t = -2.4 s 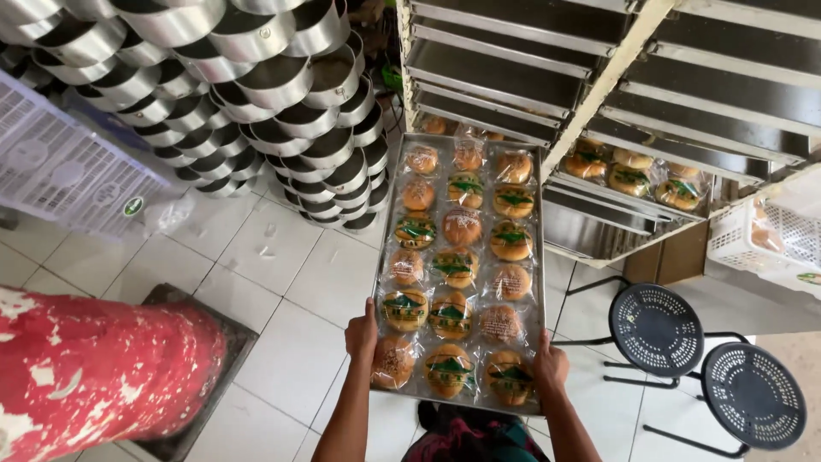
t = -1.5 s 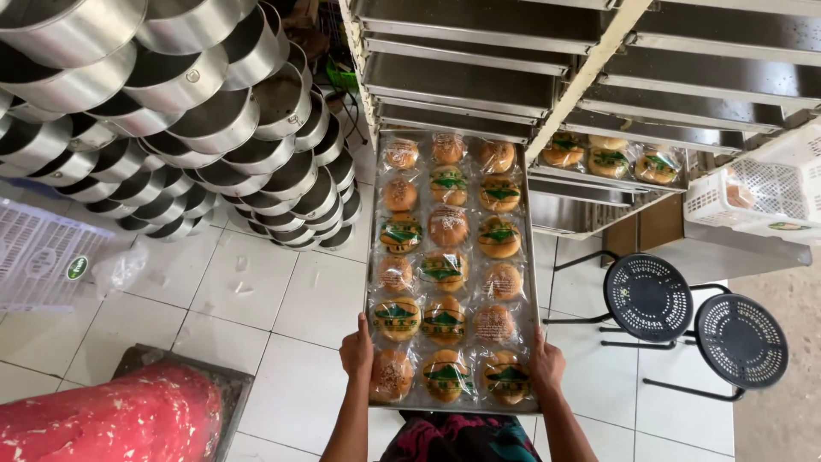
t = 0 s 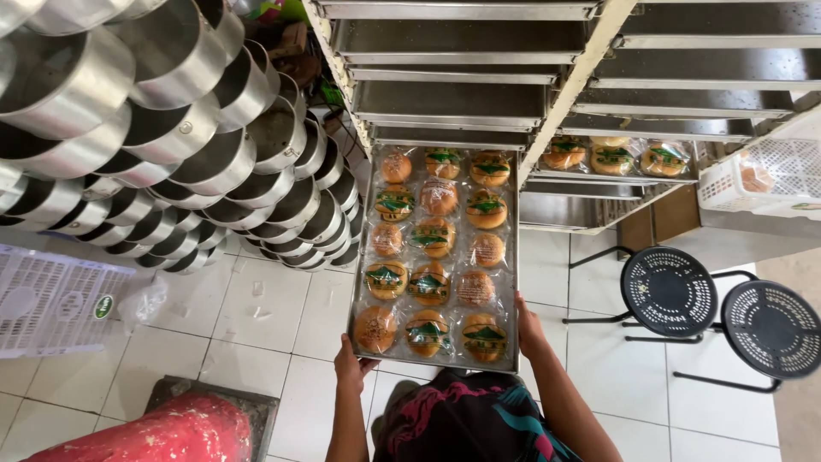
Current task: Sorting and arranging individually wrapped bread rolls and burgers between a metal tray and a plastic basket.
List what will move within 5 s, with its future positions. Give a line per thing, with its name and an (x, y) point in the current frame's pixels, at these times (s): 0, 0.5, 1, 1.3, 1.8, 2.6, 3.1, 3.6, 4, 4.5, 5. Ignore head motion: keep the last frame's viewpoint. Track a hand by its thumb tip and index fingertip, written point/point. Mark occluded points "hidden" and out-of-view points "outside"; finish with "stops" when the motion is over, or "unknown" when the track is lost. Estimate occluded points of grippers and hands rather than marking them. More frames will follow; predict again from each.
metal tray of wrapped buns: (436, 239) (427, 250) (472, 253) (489, 256) (496, 226) (455, 224) (441, 240) (435, 248) (445, 252) (451, 252) (485, 253)
left hand: (343, 335)/(359, 338) (342, 357)/(359, 357) (372, 340)/(386, 344) (384, 328)/(393, 334) (398, 299)/(404, 306) (386, 288)/(392, 297) (375, 283)/(383, 295) (348, 279)/(363, 299) (353, 272)/(375, 285) (352, 258)/(375, 268) (394, 254)/(399, 263)
right hand: (521, 294)/(507, 313) (525, 362)/(513, 357) (547, 385)/(537, 378) (555, 392)/(550, 388) (570, 353)/(567, 353) (552, 273)/(547, 278) (530, 244)/(527, 251) (515, 234)/(512, 244) (531, 237)/(523, 244) (542, 237)/(529, 244) (535, 244)/(529, 244)

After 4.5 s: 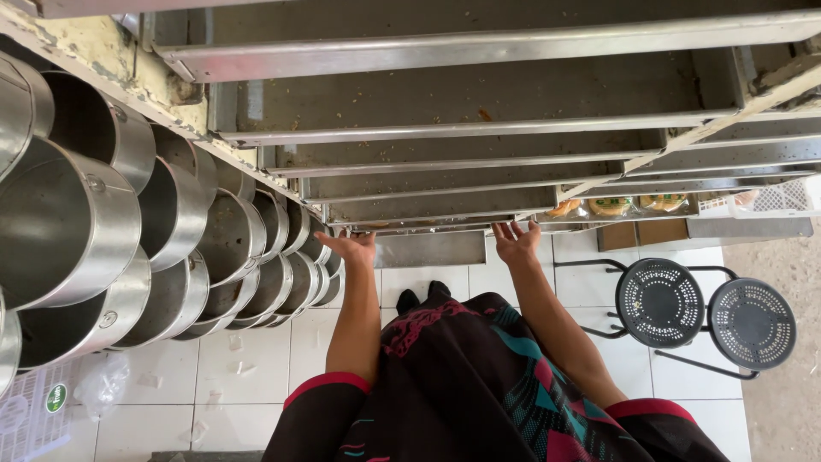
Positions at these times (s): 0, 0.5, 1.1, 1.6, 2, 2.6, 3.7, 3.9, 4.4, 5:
metal tray of wrapped buns: (430, 228) (470, 243) stops
empty metal baking tray: (434, 216) (434, 216) (434, 216) (498, 252) (486, 250) (480, 258) (485, 259) (480, 257) (488, 270) (494, 281)
left hand: (313, 229)/(340, 234) (363, 232)/(369, 237) (379, 221)/(407, 225) (413, 207)/(407, 204) (403, 220)/(401, 224) (402, 228)/(399, 232) (410, 220)/(406, 217) (404, 215)/(403, 216) (400, 249)/(394, 253) (409, 228)/(395, 224)
right hand: (533, 221)/(517, 224) (527, 241)/(520, 237) (553, 255)/(553, 243) (554, 251)/(554, 248) (540, 250)/(540, 255) (540, 258)/(540, 263) (531, 265)/(528, 262) (528, 266)/(523, 262) (519, 299)/(515, 302) (542, 305)/(557, 301)

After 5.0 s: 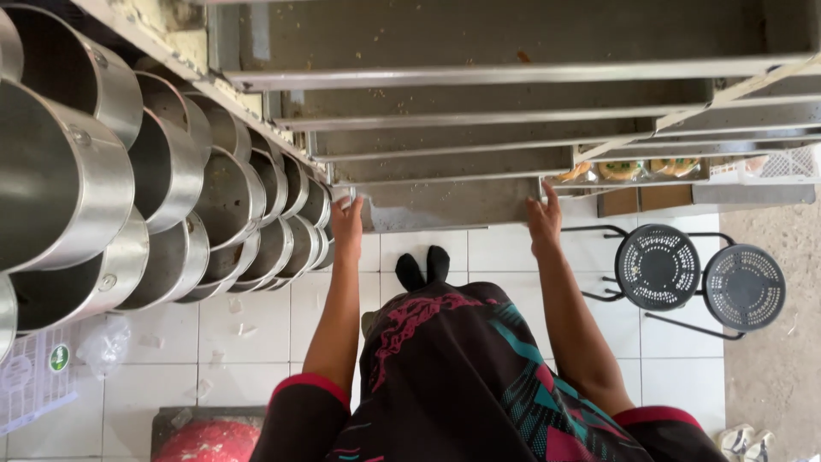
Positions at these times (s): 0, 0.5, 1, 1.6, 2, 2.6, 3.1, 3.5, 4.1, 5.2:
empty metal baking tray: (444, 195) (455, 175) (461, 144) (471, 150) (488, 151) (498, 163) (482, 221) (476, 269) (541, 303) (761, 423)
left hand: (360, 193)/(348, 198) (366, 183)/(375, 203) (364, 194)/(368, 198) (373, 219)/(373, 221) (384, 217)/(381, 222) (381, 235)/(388, 251) (354, 281)/(354, 278) (341, 322)/(343, 345) (366, 314)/(370, 324) (576, 298)/(550, 288)
right hand: (531, 195)/(544, 182) (539, 207)/(551, 180) (542, 211)/(552, 188) (559, 206)/(551, 202) (570, 221)/(557, 220) (570, 260)/(551, 271) (553, 315)/(527, 327) (555, 347)/(527, 349) (581, 372)/(548, 369) (626, 443)/(597, 429)

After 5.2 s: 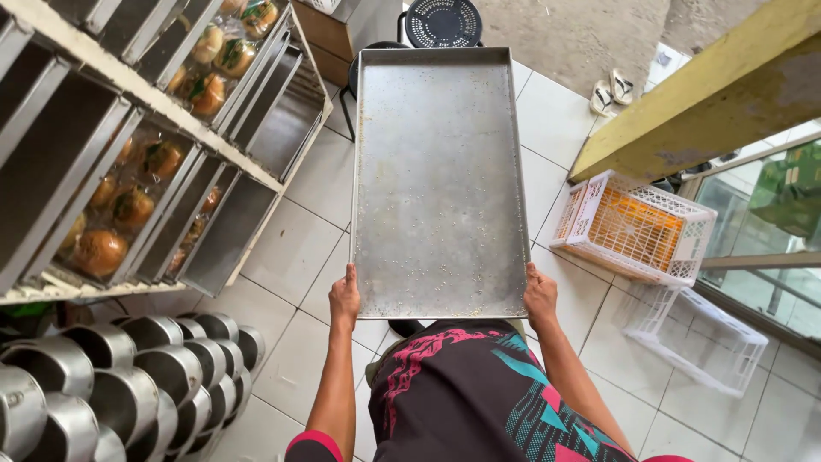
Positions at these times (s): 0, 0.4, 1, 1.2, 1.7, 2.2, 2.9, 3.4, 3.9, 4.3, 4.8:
empty metal baking tray: (439, 180) (447, 152) (431, 139) (422, 121) (402, 105) (400, 102) (400, 113) (372, 123) stops
left hand: (350, 265)/(359, 276) (351, 216)/(354, 230) (341, 201)/(338, 212) (321, 180)/(326, 196) (297, 153)/(308, 171) (294, 138)/(304, 158) (296, 153)/(301, 168) (296, 202)/(281, 213) (310, 228)/(310, 242) (319, 230)/(319, 244) (339, 243)/(338, 254)
right hand: (531, 262)/(516, 281) (518, 241)/(505, 251) (497, 214)/(490, 223) (483, 201)/(476, 212) (444, 179)/(439, 199) (432, 170)/(430, 184) (425, 191)/(426, 201) (431, 224)/(425, 237) (437, 258)/(435, 267) (467, 290)/(462, 300) (476, 319)/(470, 327)

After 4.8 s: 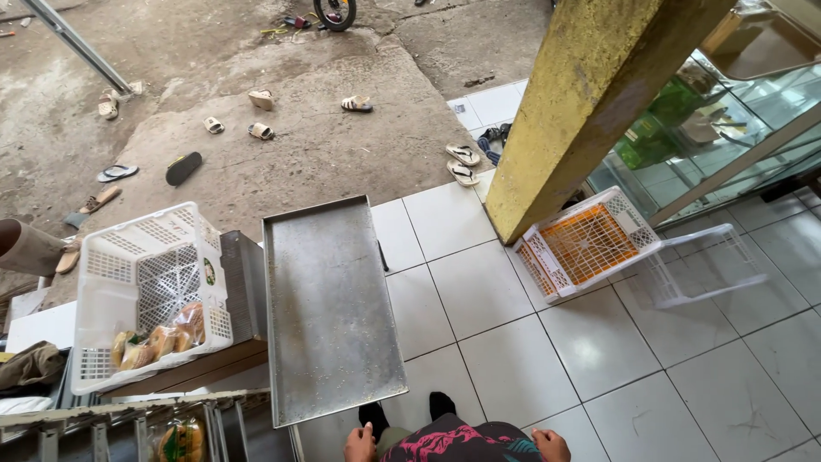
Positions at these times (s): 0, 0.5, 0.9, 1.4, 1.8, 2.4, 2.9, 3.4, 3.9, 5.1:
left hand: (367, 421)/(370, 434) (390, 398)/(392, 411) (413, 366)/(410, 379) (407, 294)/(407, 309) (400, 258)/(405, 269) (396, 216)/(403, 226) (383, 185)/(393, 190) (378, 161)/(390, 169) (339, 143)/(348, 144) (324, 167)/(331, 165)
right hand: (534, 427)/(533, 440) (548, 423)/(548, 435) (558, 382)/(554, 394) (538, 275)/(535, 283) (530, 228)/(532, 237) (509, 153)/(509, 161) (441, 85)/(444, 92) (428, 80)/(431, 86) (418, 71)/(427, 79) (249, 125)/(256, 126)

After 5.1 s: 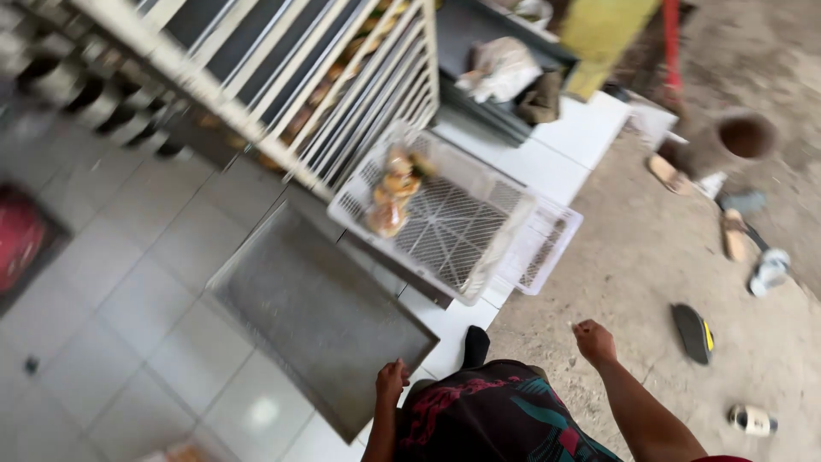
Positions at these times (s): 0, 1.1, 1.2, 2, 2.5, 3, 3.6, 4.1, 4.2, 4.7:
plastic-wrapped bread roll: (386, 216) (386, 216) (386, 216) (386, 216) (383, 220) (403, 229) (397, 239) (360, 304) (358, 316) (347, 352)
left hand: (400, 359)/(406, 367) (348, 412)/(359, 415) (346, 407)/(361, 411) (344, 229)/(345, 229) (365, 191)/(343, 208) (377, 205)/(369, 213) (365, 232)/(362, 228) (331, 323)/(327, 317) (326, 339)/(322, 331) (305, 369)/(309, 365)
right hand: (574, 324)/(577, 331) (513, 294)/(513, 304) (513, 264)/(513, 268) (387, 204)/(389, 204) (373, 201)/(390, 202) (390, 205)/(393, 214) (393, 221)/(393, 233) (356, 296)/(356, 302) (351, 310)/(350, 316) (337, 369)/(341, 354)

